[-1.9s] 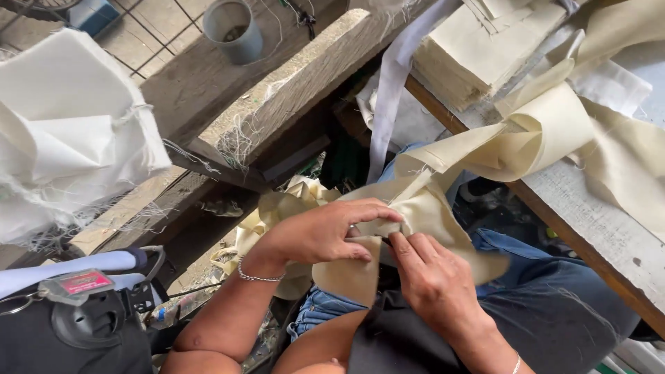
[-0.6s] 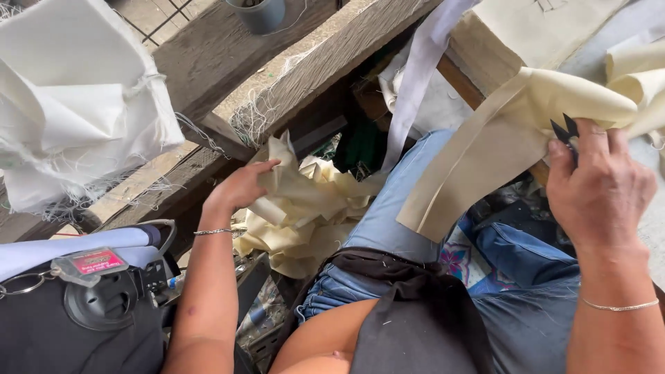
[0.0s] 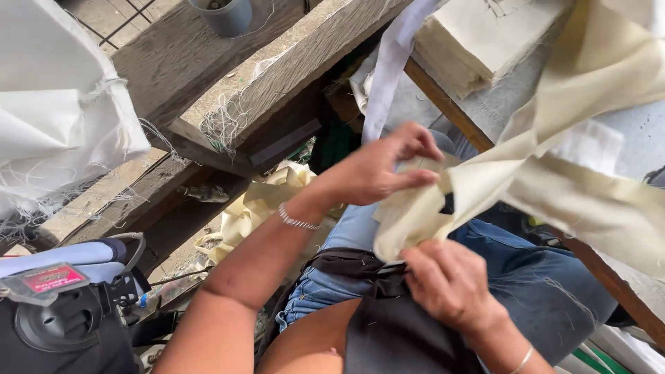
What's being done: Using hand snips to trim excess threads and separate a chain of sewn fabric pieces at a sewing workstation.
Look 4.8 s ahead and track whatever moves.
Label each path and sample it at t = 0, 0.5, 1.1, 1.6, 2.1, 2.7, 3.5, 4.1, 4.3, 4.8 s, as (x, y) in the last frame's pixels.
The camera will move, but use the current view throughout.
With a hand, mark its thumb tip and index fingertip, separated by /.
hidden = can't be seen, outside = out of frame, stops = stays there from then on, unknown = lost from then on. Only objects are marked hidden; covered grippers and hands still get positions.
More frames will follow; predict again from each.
black thread snips: hidden hidden (365, 227) (387, 226) (316, 269) (302, 246) (368, 252) (425, 271) (422, 252) (399, 242)
cream sewn fabric piece: (442, 197) (297, 209) (362, 221) (349, 230) (232, 302) (232, 277) (245, 223) hidden hidden hidden
cream sewn fabric piece: (587, 114) (459, 57) (467, 78) (467, 78) (341, 187) (353, 182) (364, 170) (384, 174) (386, 190) (398, 196)
cream sewn fabric piece: hidden (578, 66) (578, 66) (578, 66) (439, 187) (514, 168) stops
left hand: (430, 176)/(429, 160) (283, 194)/(293, 182) (362, 243)/(376, 192) (347, 248)/(365, 209) (231, 259)/(250, 263) (235, 262)/(247, 267) (213, 199)/(236, 199) (375, 216)/(383, 205) (377, 236)/(403, 220) (386, 252)/(418, 219)
right hand: (411, 268)/(406, 251) (336, 287)/(316, 265) (371, 232)/(375, 223) (388, 229)/(394, 215) (324, 276)/(328, 256) (306, 254)/(309, 236) (366, 260)/(374, 245) (418, 273)/(426, 258) (419, 254)/(429, 243) (406, 245)/(409, 238)

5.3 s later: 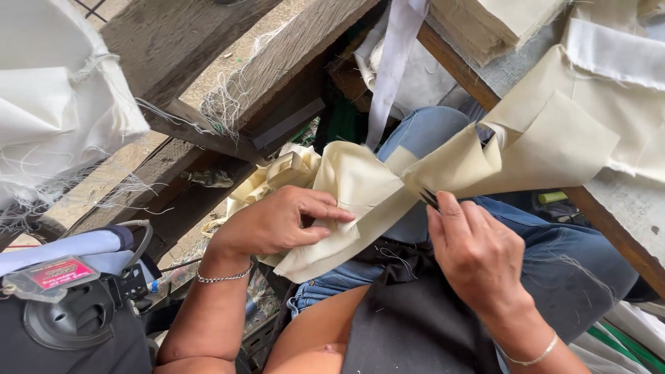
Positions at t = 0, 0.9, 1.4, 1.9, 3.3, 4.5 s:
black thread snips: (430, 199) (576, 179) (449, 242) hidden (402, 223) (559, 105)
cream sewn fabric piece: (348, 203) (270, 154) hidden hidden hidden hidden
cream sewn fabric piece: (519, 140) (551, 122) (519, 140) (412, 227) (363, 195) (273, 185)
cream sewn fabric piece: hidden hidden outside (623, 195) (513, 67) (532, 68)
left hand: (325, 233)/(355, 218) (213, 190)/(235, 147) (251, 173)/(257, 144) (482, 167)/(466, 159) (353, 230)/(398, 201) (225, 149)/(228, 115)
right hand: (433, 207)/(443, 195) (554, 180)/(588, 165) (445, 238)/(446, 223) (322, 298)/(322, 299) (407, 228)/(411, 218) (550, 103)/(566, 105)

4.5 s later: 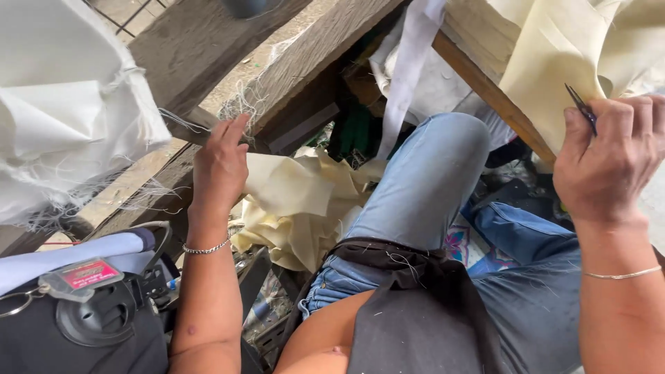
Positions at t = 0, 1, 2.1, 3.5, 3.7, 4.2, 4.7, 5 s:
black thread snips: (584, 110) hidden (352, 232) (498, 272) (484, 269) (427, 234) (421, 233) (459, 218)
cream sewn fabric piece: (556, 73) (420, 215) (302, 240) hidden hidden hidden hidden hidden
cream sewn fabric piece: hidden (531, 109) (451, 131) (459, 149) (374, 174) (419, 208) (415, 208) (355, 211)
cream sewn fabric piece: hidden hidden hidden (660, 117) (580, 130) (604, 151) (604, 151) (521, 181)
left hand: (245, 149)/(250, 117) (385, 248)/(408, 237) (273, 264)/(291, 252) (440, 206)/(441, 192) (372, 195)/(384, 173) (413, 252)/(439, 199) (408, 254)/(440, 202) (352, 241)/(362, 240)
right hand: (575, 108)/(592, 111) (409, 283)/(404, 278) (356, 237)/(365, 227) (487, 278)/(498, 262) (471, 272)/(482, 251) (438, 238)/(438, 229) (437, 238)/(431, 229) (458, 224)/(466, 211)

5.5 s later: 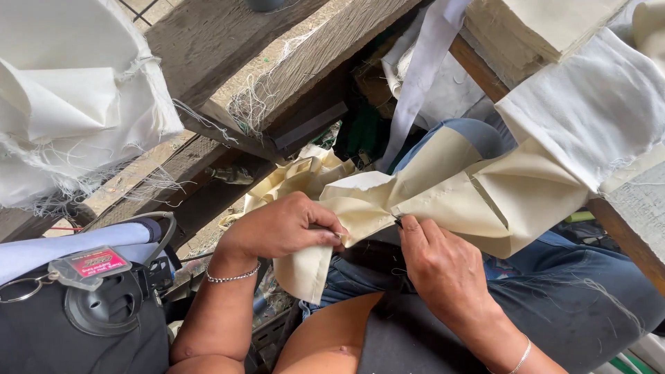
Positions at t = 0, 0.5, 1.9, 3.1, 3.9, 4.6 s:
black thread snips: (399, 221) hidden (424, 234) (409, 219) (343, 207) (401, 268)
cream sewn fabric piece: (343, 218) (313, 190) hidden hidden hidden hidden
cream sewn fabric piece: (494, 197) (578, 161) (379, 184) (317, 227) (259, 239) hidden
cream sewn fabric piece: hidden hidden (585, 139) (517, 162) (391, 175) (446, 169)
cream sewn fabric piece: hidden hidden hidden hidden (495, 156) (579, 139)
left hand: (337, 243)/(343, 245) (290, 195)/(297, 184) (359, 219)/(364, 194) (312, 228)/(317, 228) (271, 234)/(278, 235) (431, 168)/(422, 153)
right hand: (407, 229)/(411, 227) (479, 236)/(493, 225) (413, 237)/(419, 218) (411, 224)/(414, 212) (350, 218)/(350, 200) (401, 277)/(403, 259)

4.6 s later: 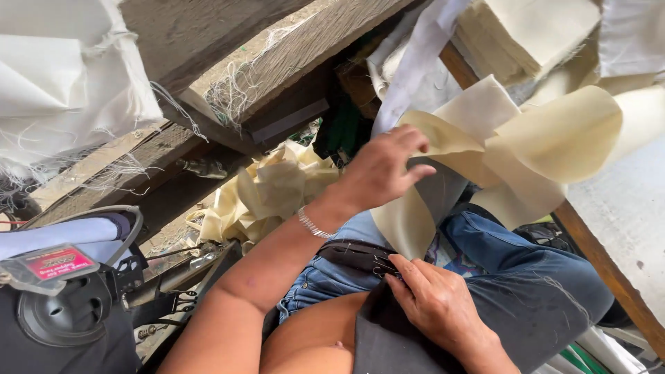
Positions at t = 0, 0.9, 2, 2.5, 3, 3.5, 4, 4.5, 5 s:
black thread snips: (391, 268) (424, 226) (366, 208) (368, 226) (396, 237) (431, 250) (401, 247) (451, 232) (371, 212)
cream sewn fabric piece: (436, 171) (427, 196) (276, 239) (281, 210) hidden hidden hidden hidden hidden
cream sewn fabric piece: (551, 140) (551, 140) (447, 174) (468, 175) (544, 197) (383, 174) (410, 210) (391, 220) (304, 225)
cream sewn fabric piece: hidden hidden hidden hidden outside (588, 130) (581, 129) (559, 138) (465, 144)
left hand: (422, 169)/(415, 154) (403, 240)/(439, 217) (287, 236)/(291, 241) (269, 187)/(284, 177) (507, 193)/(513, 184) (383, 236)/(391, 226) (391, 259)/(420, 221) (364, 252)/(388, 231) (301, 241)/(308, 235)
right hand: (391, 276)/(393, 259) (429, 231)/(433, 218) (369, 213)/(376, 204) (370, 234)/(378, 231) (424, 289)/(429, 272) (429, 253)/(434, 240) (407, 256)/(412, 243) (446, 242)/(455, 233) (378, 218)/(380, 203)

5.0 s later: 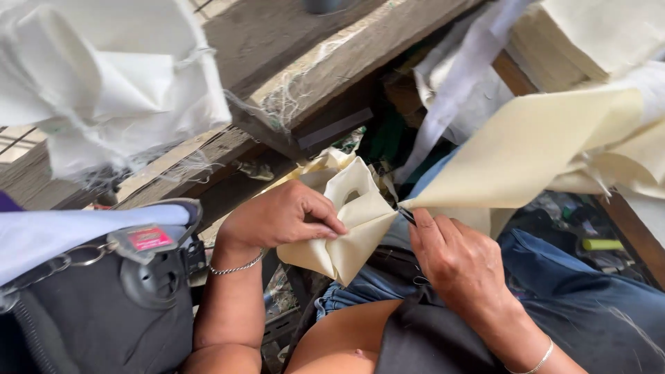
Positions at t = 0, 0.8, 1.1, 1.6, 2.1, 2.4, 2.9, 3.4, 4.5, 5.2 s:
black thread snips: (408, 216) (457, 285) (475, 310) (423, 224) (422, 241) (464, 226) (380, 175) (365, 174) (441, 254) (452, 231)
cream sewn fabric piece: (509, 151) (631, 175) (559, 187) (400, 195) (384, 195) (328, 182) (288, 190) (285, 201) hidden hidden
cream fabric piece with white panel: hidden outside outside (628, 179) (605, 179) (540, 151) (503, 128) (484, 133) (520, 116) (515, 187)
left hand: (339, 239)/(346, 234) (612, 221)/(596, 198) (528, 192)/(526, 191) (350, 201)/(365, 184) (328, 201)/(338, 199) (292, 192)/(292, 195) (267, 181)/(272, 186) (263, 176)/(272, 180) (442, 134)/(442, 126) (440, 245)/(477, 203)
right hand: (415, 222)/(418, 208) (430, 293)/(433, 284) (477, 323)/(483, 312) (429, 232)/(436, 218) (426, 245)/(431, 238) (459, 229)/(470, 219) (384, 183)/(390, 172) (373, 183)/(378, 178) (439, 260)/(443, 247) (458, 236)/(465, 229)

